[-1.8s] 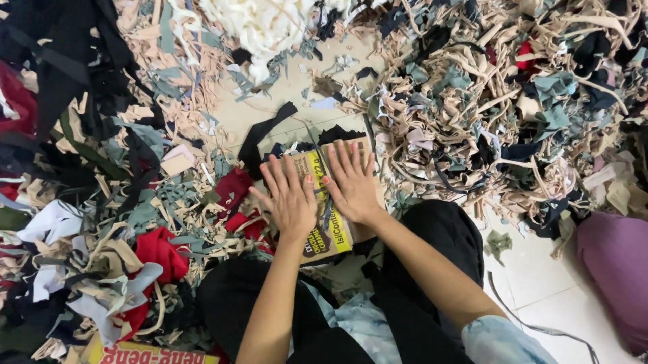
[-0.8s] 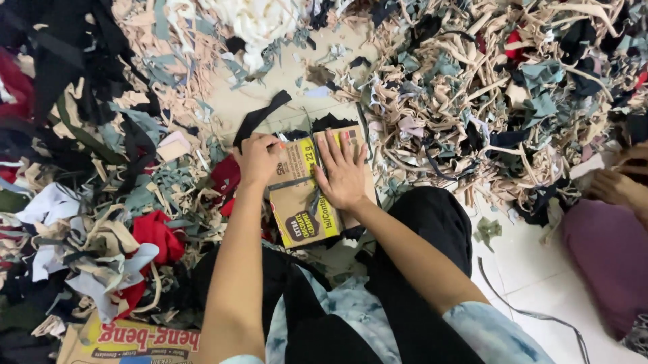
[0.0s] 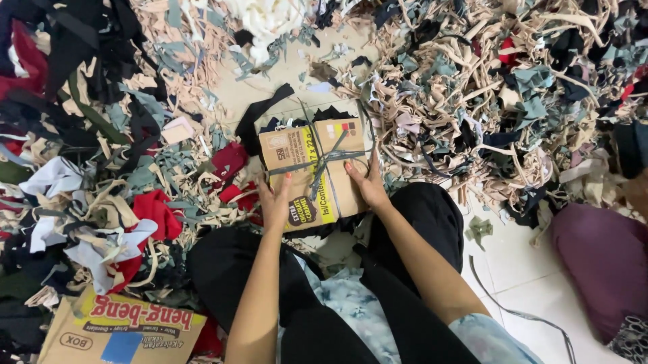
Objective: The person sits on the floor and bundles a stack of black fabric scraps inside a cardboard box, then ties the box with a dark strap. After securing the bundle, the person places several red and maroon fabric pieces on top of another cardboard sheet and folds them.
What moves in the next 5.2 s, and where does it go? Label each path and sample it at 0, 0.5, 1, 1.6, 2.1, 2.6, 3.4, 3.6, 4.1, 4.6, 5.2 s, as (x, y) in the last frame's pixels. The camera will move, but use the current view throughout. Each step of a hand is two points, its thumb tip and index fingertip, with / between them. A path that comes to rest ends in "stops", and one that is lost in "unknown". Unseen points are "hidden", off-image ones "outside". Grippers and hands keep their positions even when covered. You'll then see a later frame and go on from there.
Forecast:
tied cardboard bundle of black fabric: (315, 174) (320, 181) (298, 191) (131, 352) outside outside outside outside outside stops
creased beng-beng cardboard sheet: (124, 332) (124, 332) (124, 332) (124, 332) (124, 332) (124, 332) (124, 332) (124, 332) (81, 340) (109, 328) (265, 216)
left hand: (292, 170)/(263, 173) (294, 174)/(274, 183) (245, 208)/(245, 206) outside outside outside outside outside outside outside (236, 348)/(236, 329)
right hand: (342, 159)/(372, 145) (347, 167)/(366, 167) (352, 170)/(357, 171) (160, 302)/(181, 251) outside outside outside outside (132, 352)/(92, 345) (137, 306)/(131, 288) (294, 202)/(280, 203)

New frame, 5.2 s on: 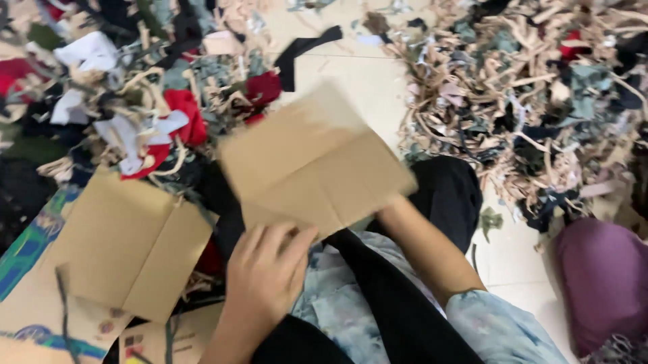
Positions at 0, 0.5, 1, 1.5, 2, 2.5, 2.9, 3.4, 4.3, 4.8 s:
creased beng-beng cardboard sheet: (316, 164) (354, 152) (346, 126) (354, 119) stops
long red fabric strip: (150, 161) (150, 161) (150, 161) (150, 161) (150, 161) (150, 161) (226, 128) (184, 124) (221, 105) (316, 129)
fan-shaped red fabric piece: (185, 115) (185, 115) (185, 115) (185, 115) (185, 115) (185, 115) (183, 62) (235, 107) (244, 108) (250, 109)
clump of pale blue and beige scraps: (137, 129) (137, 129) (137, 129) (137, 129) (137, 129) (137, 129) (160, 116) (143, 118) (135, 125) (135, 125)
left hand: (299, 250)/(306, 230) (336, 160)/(308, 164) (315, 148)/(299, 128) (337, 158)/(332, 137) (334, 156)/(327, 139) (240, 144)/(240, 137) (194, 108)/(178, 105) (188, 151)/(118, 131) (197, 120)/(169, 86) (286, 122)/(278, 113)
right hand: (346, 158)/(331, 156) (395, 157)/(392, 158) (384, 162)/(392, 142) (357, 170)/(358, 146) (355, 164)/(358, 142) (362, 163)/(367, 157) (320, 165)/(320, 152) (231, 153)/(253, 109) (235, 91)/(230, 86) (352, 125)/(345, 99)

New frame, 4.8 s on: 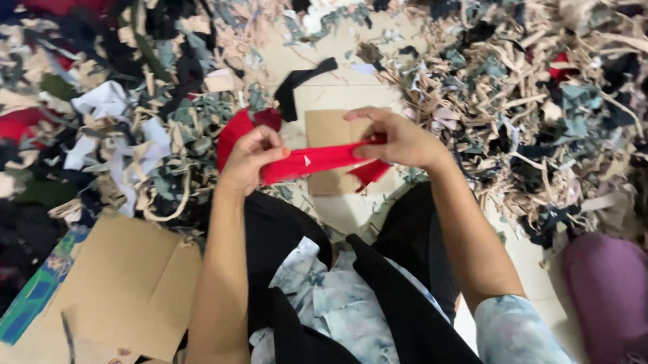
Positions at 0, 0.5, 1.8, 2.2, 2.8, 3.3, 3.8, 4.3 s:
long red fabric strip: (319, 160) (344, 178) (373, 164) (350, 138) (348, 146) (353, 136) (360, 134) (361, 132)
left hand: (289, 156)/(280, 147) (291, 162)/(291, 155) (373, 146)/(367, 143) (315, 138)/(302, 131) (318, 140)/(309, 137) (322, 132)/(312, 126) (358, 137)/(358, 129) (359, 143)/(359, 132)
right hand: (356, 159)/(347, 133) (386, 182)/(372, 176) (377, 182)/(376, 170) (367, 141)/(376, 120) (375, 136)/(389, 127) (388, 130)/(399, 113) (400, 124)/(400, 136) (401, 129)/(402, 121)

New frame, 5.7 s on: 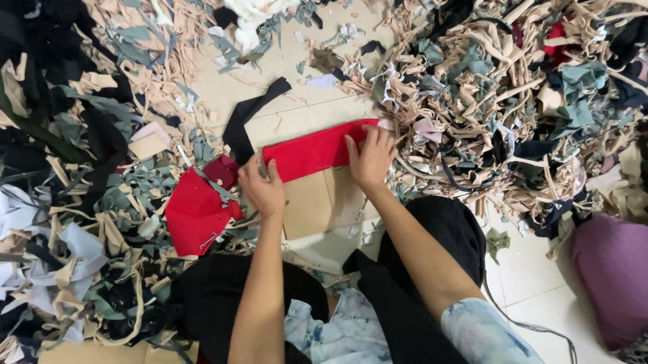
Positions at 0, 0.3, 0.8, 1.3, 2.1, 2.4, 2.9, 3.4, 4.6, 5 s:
left hand: (275, 163)/(262, 153) (279, 155)/(277, 142) (286, 155)/(281, 149) (288, 160)/(282, 154) (285, 163)/(280, 157) (285, 159)/(276, 153) (284, 162)/(274, 149) (271, 156)/(264, 152) (308, 175)/(306, 152) (311, 176)/(305, 153)
right hand: (344, 139)/(362, 128) (347, 137)/(357, 137) (346, 135)/(357, 134) (355, 125)/(366, 123) (358, 120)/(358, 112) (362, 123)/(364, 116) (358, 121)/(356, 115) (358, 123)/(357, 117) (317, 182)/(320, 154) (341, 166)/(342, 154)

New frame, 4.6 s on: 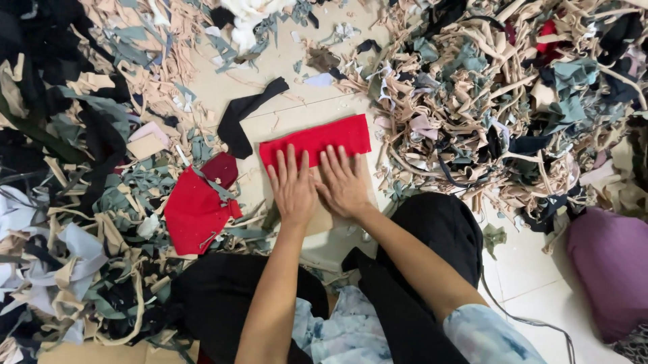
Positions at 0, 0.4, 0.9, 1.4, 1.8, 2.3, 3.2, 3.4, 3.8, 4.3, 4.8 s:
fan-shaped red fabric piece: (195, 211) (195, 211) (195, 211) (195, 211) (195, 211) (195, 211) (192, 217) (242, 197) (317, 183) (315, 184) (310, 179)
left hand: (309, 174)/(307, 151) (312, 175)/(306, 152) (312, 174)/(305, 151) (311, 174)/(295, 151) (311, 173)/(281, 146) (290, 165)/(273, 145) (173, 202)/(166, 204) (227, 205)/(221, 196) (284, 178)/(282, 174) (280, 181)/(276, 180) (305, 190)/(303, 175)
right hand: (317, 181)/(321, 153) (342, 165)/(343, 153) (399, 164)/(394, 145) (334, 162)/(344, 134) (334, 161)/(344, 134) (325, 166)/(338, 135) (176, 198)/(184, 193) (250, 185)/(255, 179) (341, 163)/(342, 157) (336, 162)/(338, 152) (317, 186)/(322, 159)

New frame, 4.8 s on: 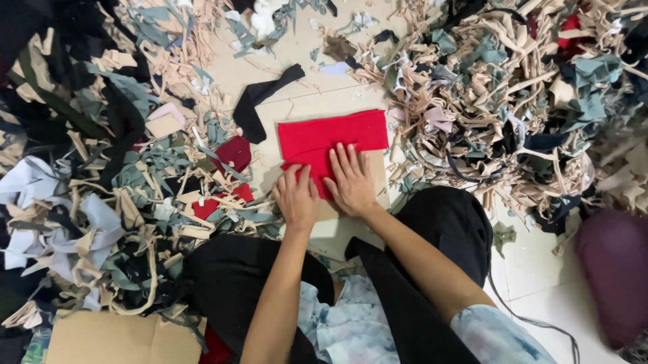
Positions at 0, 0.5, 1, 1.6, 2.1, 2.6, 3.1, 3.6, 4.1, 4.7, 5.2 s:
maroon fabric piece: (233, 154) (233, 154) (224, 154) (282, 163) (365, 192) (359, 173) (362, 161) (358, 158) (350, 160) (351, 160) (355, 170)
left hand: (313, 181)/(312, 166) (282, 166)/(282, 158) (220, 163)/(214, 158) (237, 163)/(234, 145) (363, 196)/(353, 181) (333, 154)/(330, 149) (334, 165)/(322, 154) (340, 167)/(311, 155) (348, 184)/(323, 171) (340, 190)/(339, 172) (215, 209)/(205, 199)
right hand: (326, 178)/(331, 151) (317, 175)/(322, 148) (226, 158)/(233, 132) (280, 154)/(287, 144) (375, 175)/(376, 164) (365, 183)/(367, 173) (382, 149)/(388, 135) (356, 163)/(363, 136) (352, 163)/(355, 140) (345, 170)/(355, 141) (282, 202)/(274, 184)

